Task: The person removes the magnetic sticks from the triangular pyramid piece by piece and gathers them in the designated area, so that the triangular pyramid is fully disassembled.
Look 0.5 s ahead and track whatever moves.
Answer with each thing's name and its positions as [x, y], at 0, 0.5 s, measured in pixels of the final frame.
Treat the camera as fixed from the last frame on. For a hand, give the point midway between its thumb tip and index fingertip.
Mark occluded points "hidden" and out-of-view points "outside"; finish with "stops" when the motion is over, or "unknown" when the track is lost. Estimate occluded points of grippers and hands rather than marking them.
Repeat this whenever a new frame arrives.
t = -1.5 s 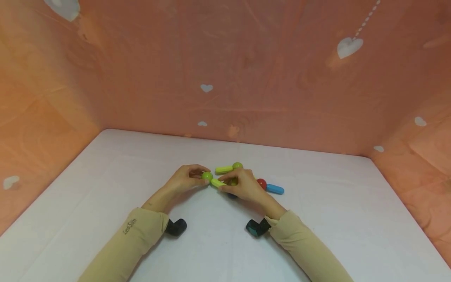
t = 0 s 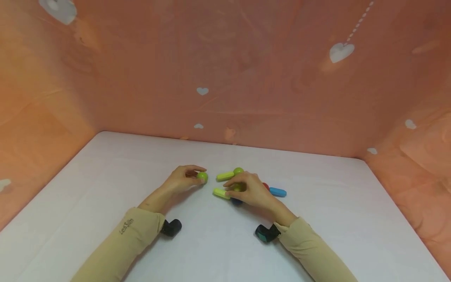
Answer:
green magnetic ball: [202, 177] [204, 168]
left hand: [201, 176] [201, 167]

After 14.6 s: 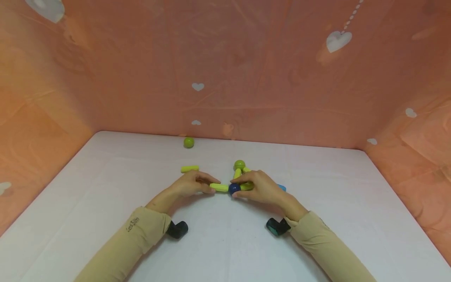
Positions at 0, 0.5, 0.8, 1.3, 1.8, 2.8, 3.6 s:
lime green magnetic stick: [219, 187] [219, 188] [220, 187] [199, 184] [191, 180] [191, 180] hidden
left hand: [214, 188] [214, 188] [213, 188] [194, 184] [186, 181] [190, 175] [210, 176]
right hand: [229, 191] [229, 191] [229, 191] [230, 191] [230, 191] [229, 200] [235, 190]

